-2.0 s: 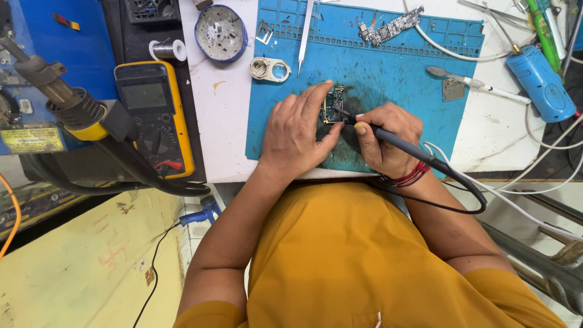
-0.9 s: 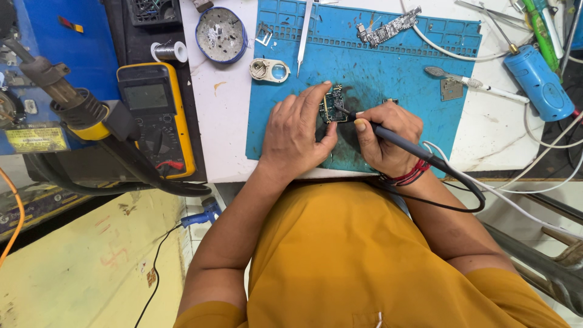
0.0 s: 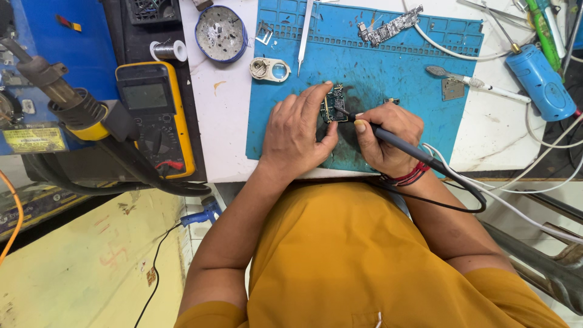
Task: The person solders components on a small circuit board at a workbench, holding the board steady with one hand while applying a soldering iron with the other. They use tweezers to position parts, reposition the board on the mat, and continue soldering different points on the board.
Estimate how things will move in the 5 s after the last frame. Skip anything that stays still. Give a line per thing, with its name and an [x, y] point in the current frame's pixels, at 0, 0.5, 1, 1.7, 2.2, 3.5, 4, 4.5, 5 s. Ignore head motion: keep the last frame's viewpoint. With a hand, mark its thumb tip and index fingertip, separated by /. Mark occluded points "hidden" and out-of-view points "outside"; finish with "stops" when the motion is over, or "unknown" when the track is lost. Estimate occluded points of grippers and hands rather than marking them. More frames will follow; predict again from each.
black and grey soldering iron: [390, 138] [389, 136] [388, 136] [387, 135] [385, 133] [381, 131] [380, 129] [384, 124] [364, 110]
left hand: [332, 126]/[327, 83] [331, 125]/[325, 83] [332, 125]/[326, 84] [332, 124]/[325, 84] [331, 123]/[326, 84] [331, 120]/[325, 84] [331, 120]/[325, 85] [329, 119]/[323, 86] [330, 108]/[320, 82]
right hand: [357, 118]/[365, 119] [356, 117]/[362, 119] [358, 115]/[364, 119] [358, 115]/[364, 119] [356, 113]/[361, 118] [355, 112]/[360, 115] [354, 111]/[359, 114] [359, 108]/[363, 109] [349, 98]/[351, 98]

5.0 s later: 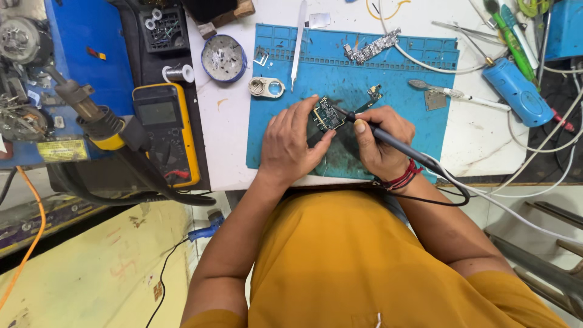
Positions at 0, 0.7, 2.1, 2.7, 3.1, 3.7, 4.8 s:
black and grey soldering iron: [383, 136] [383, 142] [344, 125] [345, 130] [347, 130] [374, 136] [374, 148]
small L-shaped circuit board: [328, 115] [329, 117] [314, 115] [312, 116] [311, 118] [316, 121] [316, 121]
metal tweezers: [298, 46] [298, 46] [220, 109] [202, 80] [198, 83] [267, 109] [292, 116]
left hand: [331, 132]/[314, 94] [315, 106]/[301, 76] [232, 96]/[226, 86] [219, 67]/[213, 63] [213, 66]/[209, 64] [289, 109]/[287, 105] [309, 117]/[303, 113]
right hand: [358, 118]/[362, 118] [359, 123]/[362, 124] [325, 125]/[328, 103] [323, 127]/[327, 103] [328, 126]/[332, 104] [350, 123]/[353, 116] [347, 130]/[350, 134]

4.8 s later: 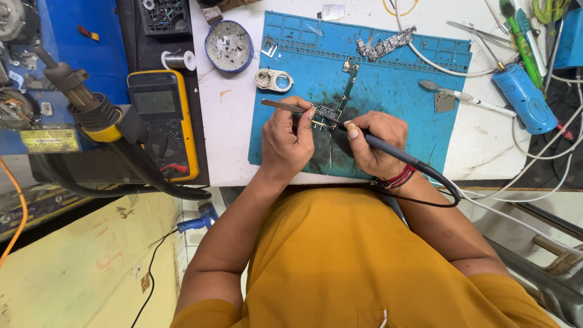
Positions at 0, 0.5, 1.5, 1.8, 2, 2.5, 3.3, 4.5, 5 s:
black and grey soldering iron: [378, 144] [374, 143] [377, 144] [350, 141] [357, 129] [347, 122] [381, 141] [376, 148] [377, 145]
right hand: [351, 125]/[353, 129] [350, 125]/[353, 129] [351, 124]/[352, 121] [334, 126]/[336, 113] [340, 123]/[350, 97] [322, 134]/[337, 103] [361, 125]/[362, 125] [350, 131]/[354, 131] [352, 126]/[357, 127]

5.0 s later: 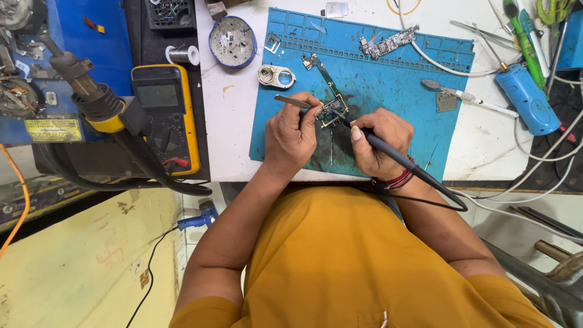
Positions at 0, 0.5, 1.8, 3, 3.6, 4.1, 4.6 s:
metal tweezers: [299, 103] [294, 98] [358, 34] stops
left hand: [318, 105]/[313, 101] [313, 101]/[309, 97] [331, 132]/[321, 95] stops

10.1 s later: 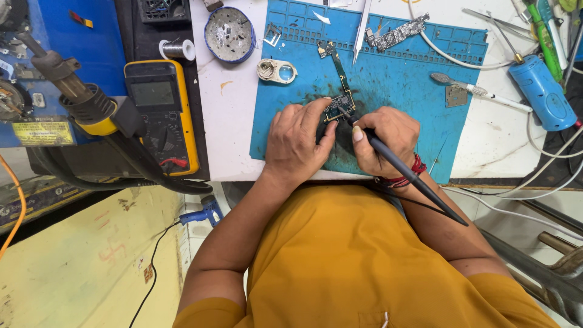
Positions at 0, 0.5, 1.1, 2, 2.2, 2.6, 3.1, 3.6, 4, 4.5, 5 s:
black and grey soldering iron: [381, 148] [392, 137] [392, 136] [390, 137] [390, 136] [389, 137] [387, 137] [387, 127] [390, 141] stops
right hand: [356, 125]/[363, 125] [368, 115]/[371, 120] [365, 114]/[371, 119] [365, 114]/[371, 120] [365, 113]/[370, 119] [364, 114]/[369, 120] [363, 114]/[369, 118] [366, 112]/[376, 106] [363, 120]/[370, 126] stops

